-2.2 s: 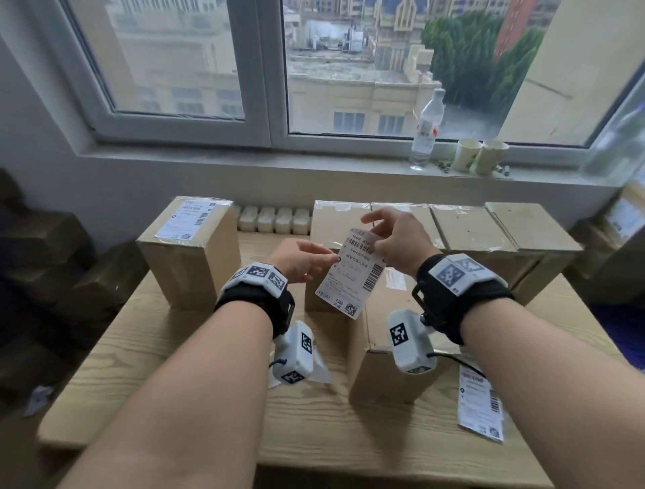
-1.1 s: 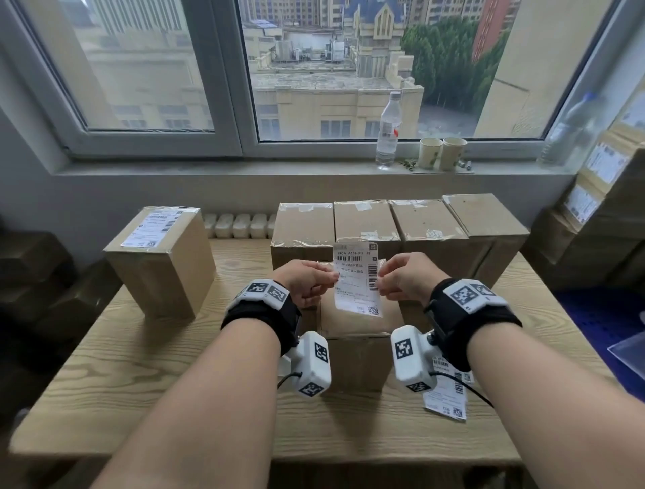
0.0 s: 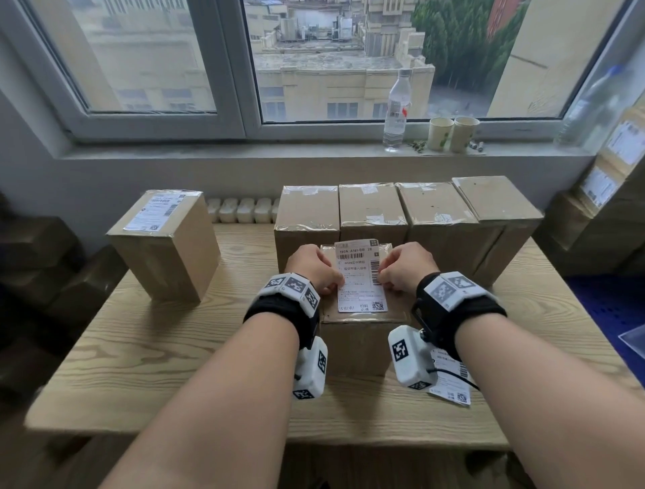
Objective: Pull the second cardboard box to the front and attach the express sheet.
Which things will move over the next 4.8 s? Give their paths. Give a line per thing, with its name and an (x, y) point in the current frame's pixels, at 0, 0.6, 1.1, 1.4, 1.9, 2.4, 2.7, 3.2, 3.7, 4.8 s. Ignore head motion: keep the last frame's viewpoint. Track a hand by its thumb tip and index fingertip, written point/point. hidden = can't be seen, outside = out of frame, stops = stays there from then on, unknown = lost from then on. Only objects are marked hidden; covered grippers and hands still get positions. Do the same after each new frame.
taped cardboard box: (358, 318) (358, 318) (358, 318) (358, 318) (358, 318) (358, 318) (361, 319) (355, 312) (228, 278) (222, 238)
white express label: (360, 276) (360, 277) (361, 283) (360, 283) (360, 283) (360, 282) (362, 287) (351, 261) (216, 204) (218, 209)
left hand: (343, 281)/(330, 266) (349, 271)/(320, 246) (352, 251)/(329, 252) (345, 247)/(326, 250) (345, 267)/(315, 252) (357, 300)/(324, 281) (352, 321)/(337, 282) (324, 264)/(314, 271) (170, 198)/(161, 214) (188, 223)/(198, 217)
right hand: (381, 279)/(378, 275) (370, 270)/(391, 248) (365, 253)/(381, 246) (367, 246)/(381, 245) (369, 263)/(389, 254) (368, 300)/(385, 284) (376, 323)/(381, 290) (365, 271)/(390, 271) (246, 213)/(270, 217) (243, 220)/(249, 224)

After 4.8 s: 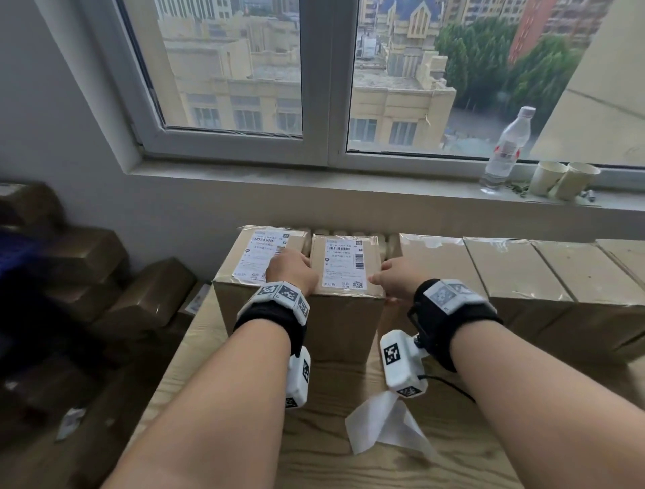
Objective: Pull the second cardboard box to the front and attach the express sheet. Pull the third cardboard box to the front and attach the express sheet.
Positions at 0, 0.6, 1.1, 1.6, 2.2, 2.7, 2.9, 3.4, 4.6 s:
taped cardboard box: (433, 277) (433, 277) (433, 277) (437, 299) (447, 309) (495, 374) (530, 405) (545, 406) (545, 394)
left hand: (307, 277)/(315, 268) (354, 258)/(364, 255) (428, 276)/(394, 264) (425, 305)/(401, 296) (436, 317)/(427, 299) (451, 288)/(451, 312) (493, 314)/(490, 339) (518, 353)/(506, 371) (520, 355)/(524, 365)
right hand: (370, 278)/(372, 280) (423, 265)/(413, 268) (487, 277)/(479, 279) (482, 299)/(496, 319) (490, 319)/(496, 333) (572, 315)/(580, 345) (610, 343)/(612, 368) (603, 379)/(607, 398) (582, 471)/(578, 431)

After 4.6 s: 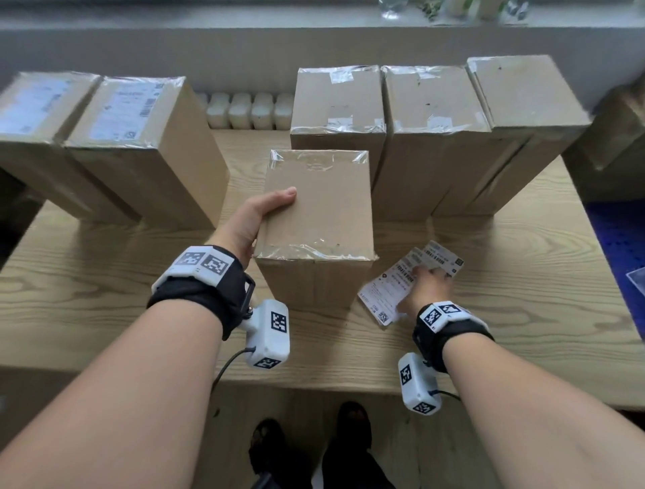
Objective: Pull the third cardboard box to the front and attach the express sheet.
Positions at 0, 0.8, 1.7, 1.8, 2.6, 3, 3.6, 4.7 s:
white express label: (395, 287) (392, 292) (393, 291) (393, 291) (417, 251) (415, 183) (361, 185) (344, 160)
left hand: (298, 195)/(305, 206) (299, 195)/(299, 204) (302, 196)/(293, 207) (302, 196)/(294, 206) (290, 147)/(267, 131) (362, 73)/(361, 91) (322, 98)/(323, 110) (289, 102)/(311, 87)
right hand: (405, 308)/(417, 277) (417, 284)/(420, 281) (397, 302)/(411, 293) (401, 300)/(411, 296) (429, 222)/(427, 222) (422, 99)/(417, 102) (334, 106)/(349, 109) (317, 98)/(323, 88)

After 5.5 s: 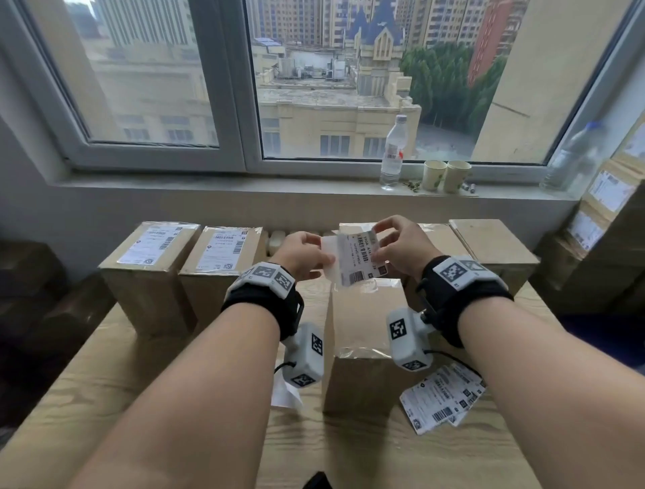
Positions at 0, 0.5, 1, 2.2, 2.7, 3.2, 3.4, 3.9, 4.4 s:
white express label: (360, 257) (312, 282) (310, 302) (364, 286) (376, 309) (373, 302) (373, 303) (375, 307) (376, 310)
white label backing paper: (330, 257) (220, 327) (284, 382) stops
left hand: (330, 262)/(326, 245) (227, 342)/(220, 338) (229, 340)/(226, 338) (343, 284)/(341, 285) (359, 314)/(344, 292) (357, 307)/(347, 292) (358, 308)/(350, 295) (369, 328)/(350, 296) (368, 337)/(352, 298)
right hand: (373, 259)/(373, 235) (330, 255)/(334, 243) (321, 272)/(322, 257) (384, 287)/(386, 275) (390, 318)/(389, 304) (389, 310)/(384, 300) (391, 308)/(382, 299) (383, 326)/(380, 302) (383, 329)/(381, 303)

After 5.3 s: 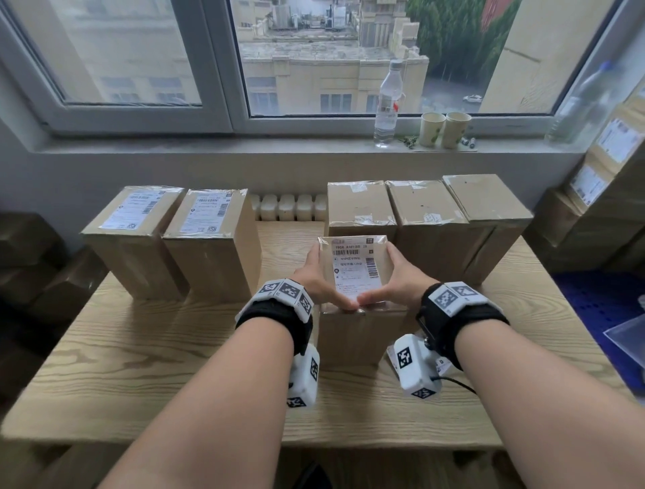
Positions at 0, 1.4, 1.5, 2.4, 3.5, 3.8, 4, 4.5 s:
taped cardboard box: (356, 305) (356, 305) (356, 305) (358, 304) (283, 235) (284, 222) (283, 227) (283, 244)
white express label: (356, 268) (356, 280) (356, 279) (358, 276) (277, 199) (277, 198) (276, 203) (277, 216)
left hand: (356, 308)/(316, 244) (337, 238)/(320, 239) (341, 241)/(320, 240) (339, 276)/(325, 283) (249, 223)/(248, 219) (260, 227)/(253, 214) (256, 225)/(251, 217) (250, 230)/(250, 224)
right hand: (350, 305)/(375, 248) (363, 241)/(376, 235) (359, 243)/(375, 236) (376, 269)/(391, 285) (297, 219)/(310, 228) (306, 229)/(302, 223) (306, 233)/(300, 223) (303, 238)/(300, 234)

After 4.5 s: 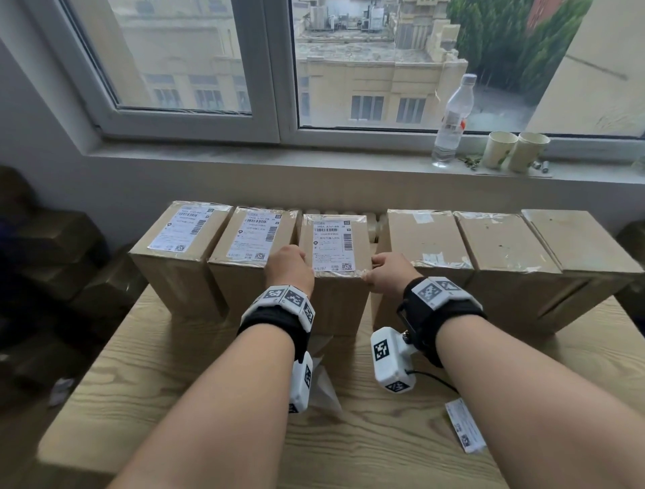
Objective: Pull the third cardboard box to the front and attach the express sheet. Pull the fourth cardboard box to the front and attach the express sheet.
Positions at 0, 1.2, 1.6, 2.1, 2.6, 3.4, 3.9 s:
taped cardboard box: (425, 264) (433, 270) (436, 292) (443, 311) stops
white express label: (466, 424) (466, 424) (466, 424) (466, 424) (466, 424) (477, 418) (483, 391)
left hand: (304, 262)/(303, 254) (404, 259)/(405, 255) (412, 271)/(400, 275) (391, 291)/(388, 295) (435, 389)/(421, 391) (443, 414)/(451, 407) (453, 384)/(444, 381)
right hand: (363, 276)/(357, 268) (473, 277)/(474, 278) (480, 286)/(482, 298) (509, 329)/(502, 337) (508, 392)/(508, 397) (501, 409)/(501, 398) (509, 373)/(509, 373)

